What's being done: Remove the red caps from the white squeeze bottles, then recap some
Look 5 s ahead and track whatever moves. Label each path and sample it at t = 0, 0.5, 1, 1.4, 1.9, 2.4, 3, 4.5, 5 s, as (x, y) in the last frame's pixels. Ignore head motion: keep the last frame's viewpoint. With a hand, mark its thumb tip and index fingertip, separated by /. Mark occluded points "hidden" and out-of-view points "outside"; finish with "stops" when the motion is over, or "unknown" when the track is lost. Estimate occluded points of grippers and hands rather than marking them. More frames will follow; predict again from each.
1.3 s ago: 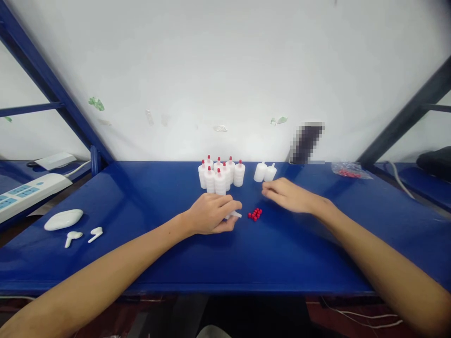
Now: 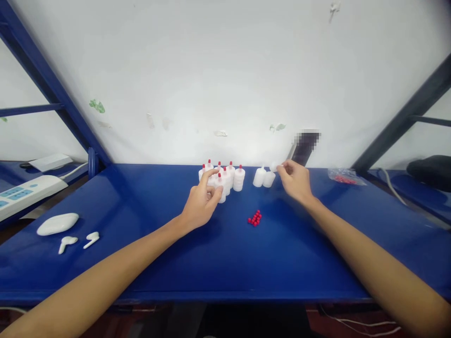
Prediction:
white squeeze bottle nozzle top: (219, 181) (219, 182) (222, 196) (223, 200) (226, 200) (229, 214) (227, 215) (259, 188) (259, 189)
small red cap: (219, 175) (219, 176) (230, 196) (231, 199) (234, 197) (241, 216) hidden hidden hidden
small red cap: hidden hidden hidden hidden hidden hidden hidden (234, 200) (240, 210)
left hand: (221, 188)/(219, 174) (224, 189)/(220, 179) (229, 199)/(227, 198) (232, 202)/(230, 200) (234, 207)/(231, 201) (238, 226)/(237, 218) (231, 219)/(236, 216) (231, 200)/(229, 213) (237, 214)/(237, 214)
right hand: (278, 167)/(281, 173) (275, 167)/(278, 174) (279, 165)/(280, 173) (272, 169)/(272, 170) (258, 180)/(258, 183) (240, 221)/(243, 217) (246, 206)/(258, 219) (261, 184)/(264, 189) (262, 188)/(265, 193)

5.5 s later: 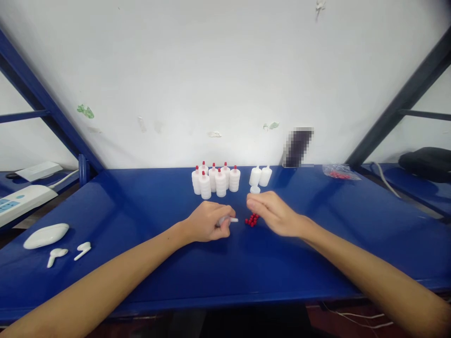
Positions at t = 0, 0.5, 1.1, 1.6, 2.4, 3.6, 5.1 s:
white squeeze bottle nozzle top: (227, 221) (226, 213) (224, 210) (227, 212) (235, 208) (256, 185) (256, 188)
white squeeze bottle nozzle top: hidden hidden hidden hidden hidden (225, 207) (226, 216)
small red cap: (248, 208) (258, 206) (260, 207) (259, 211) hidden hidden hidden
small red cap: hidden hidden hidden hidden hidden (232, 202) (235, 216)
left hand: (228, 221)/(233, 221) (228, 206)/(226, 219) (225, 204)/(225, 214) (227, 208)/(227, 215) (236, 217)/(240, 201) (227, 209)/(231, 205) (228, 212)/(230, 213)
right hand: (247, 201)/(262, 214) (260, 210)/(261, 209) (267, 212)/(258, 212) (264, 214)/(262, 215) (249, 195)/(253, 204) (259, 181)/(260, 179) (235, 220)/(240, 222)

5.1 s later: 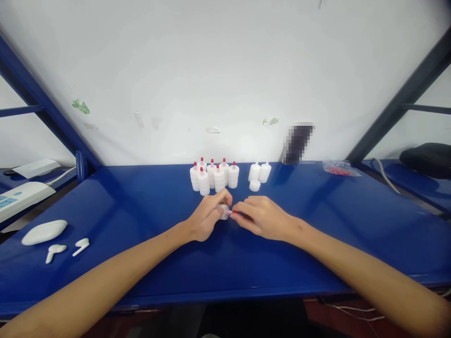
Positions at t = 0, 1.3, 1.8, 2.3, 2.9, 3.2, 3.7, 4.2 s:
white squeeze bottle nozzle top: (225, 212) (232, 208) (232, 210) (230, 205) (215, 201) (222, 211) (225, 212) (228, 209)
small red cap: (234, 212) (240, 203) (242, 205) (242, 203) (249, 207) (253, 208) (257, 210) hidden
left hand: (226, 208)/(228, 210) (231, 231)/(240, 204) (232, 224)/(241, 206) (239, 219)/(240, 205) (224, 205)/(219, 206) (229, 216)/(222, 217) (233, 218)/(224, 218) (235, 216)/(228, 213)
right hand: (234, 216)/(238, 219) (240, 205)/(240, 209) (239, 208)/(239, 210) (238, 208)/(242, 209) (263, 176)/(277, 191) (261, 207)/(266, 208) (264, 214)/(268, 214) (245, 221)/(253, 216)

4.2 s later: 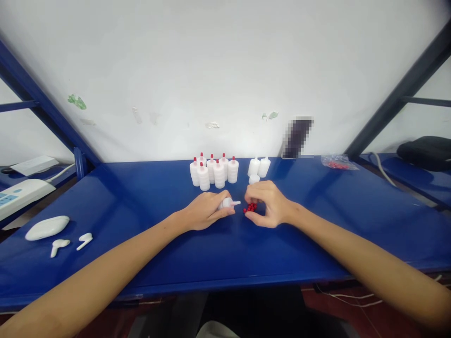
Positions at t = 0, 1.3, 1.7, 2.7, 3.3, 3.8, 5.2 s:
white squeeze bottle nozzle top: (228, 203) (255, 173) stops
white squeeze bottle nozzle top: hidden (226, 200) (225, 205) (225, 205) (226, 205) (227, 204) (256, 171)
small red cap: hidden (234, 197) (232, 197) hidden (255, 202) hidden hidden
right hand: (244, 214)/(252, 209) (262, 168)/(266, 179) (232, 204)/(234, 202) (260, 200)/(261, 200) (262, 205)/(259, 208) (233, 206)/(235, 206) (232, 206)/(236, 204)

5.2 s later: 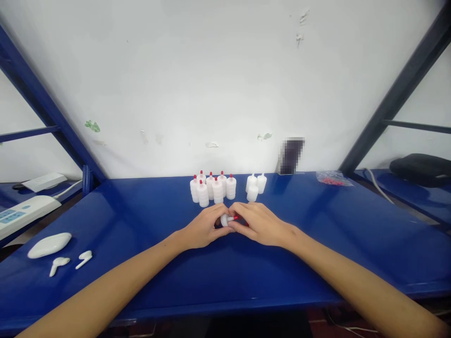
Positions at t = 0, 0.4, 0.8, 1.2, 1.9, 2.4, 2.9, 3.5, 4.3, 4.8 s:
white squeeze bottle nozzle top: (225, 220) (227, 220) (223, 219) (224, 217) (227, 216) (253, 183) stops
white squeeze bottle nozzle top: (202, 188) (202, 188) (202, 188) (202, 188) (202, 188) (202, 189) (208, 201) (224, 220) (231, 219) (210, 204)
white ribbed squeeze bottle: (204, 196) (204, 196) (204, 196) (204, 196) (204, 196) (203, 199) (208, 211) (219, 222) (226, 221) (204, 210)
small red cap: (235, 218) (246, 213) (255, 209) (253, 217) hidden hidden hidden hidden hidden hidden
small red cap: (201, 181) (201, 181) (201, 181) (201, 181) (201, 181) (201, 182) (209, 194) (233, 216) hidden hidden
left hand: (235, 229)/(232, 221) (232, 224)/(236, 221) (231, 224)/(230, 218) (231, 223)/(231, 218) (237, 229)/(233, 207) (204, 188)/(202, 183) (215, 202)/(209, 199) (229, 224)/(230, 222) (234, 223)/(238, 217) (212, 200)/(213, 214)
right hand: (230, 223)/(234, 221) (237, 212)/(246, 223) (257, 210)/(258, 213) (260, 220)/(257, 220) (234, 214)/(238, 218) (258, 182)/(259, 184) (260, 188)/(263, 187) (233, 220)/(233, 221) (239, 213)/(250, 226) (257, 202)/(267, 210)

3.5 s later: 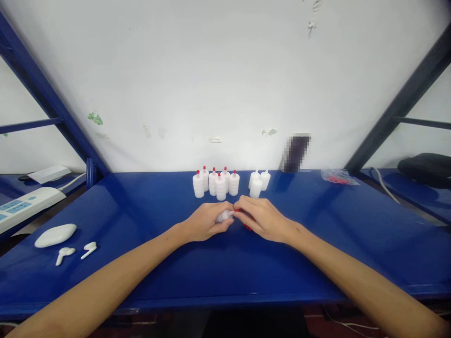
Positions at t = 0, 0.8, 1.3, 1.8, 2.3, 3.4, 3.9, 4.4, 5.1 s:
white squeeze bottle nozzle top: (227, 215) (234, 214) (213, 199) (218, 207) (227, 211) hidden (267, 194) stops
white ribbed squeeze bottle: (222, 217) (229, 216) (207, 204) (214, 212) (221, 213) (220, 217) hidden hidden hidden
small red cap: (236, 211) hidden hidden (260, 214) hidden hidden hidden hidden hidden
small red cap: hidden hidden hidden hidden hidden (233, 213) (249, 209) (262, 206) (259, 215)
left hand: (232, 219)/(233, 217) (237, 218)/(241, 212) (215, 195)/(216, 209) (223, 200)/(219, 219) (236, 219)/(228, 220) (228, 221)/(228, 217) (226, 218)/(235, 212) (227, 216)/(231, 211) (228, 222)/(230, 218)
right hand: (236, 215)/(236, 216) (242, 208)/(254, 221) (260, 198)/(270, 207) (263, 215)/(267, 220) (236, 217)/(242, 223) (257, 196)/(261, 201) (246, 204)/(256, 217) (264, 210)/(266, 211) (261, 209)/(260, 213)

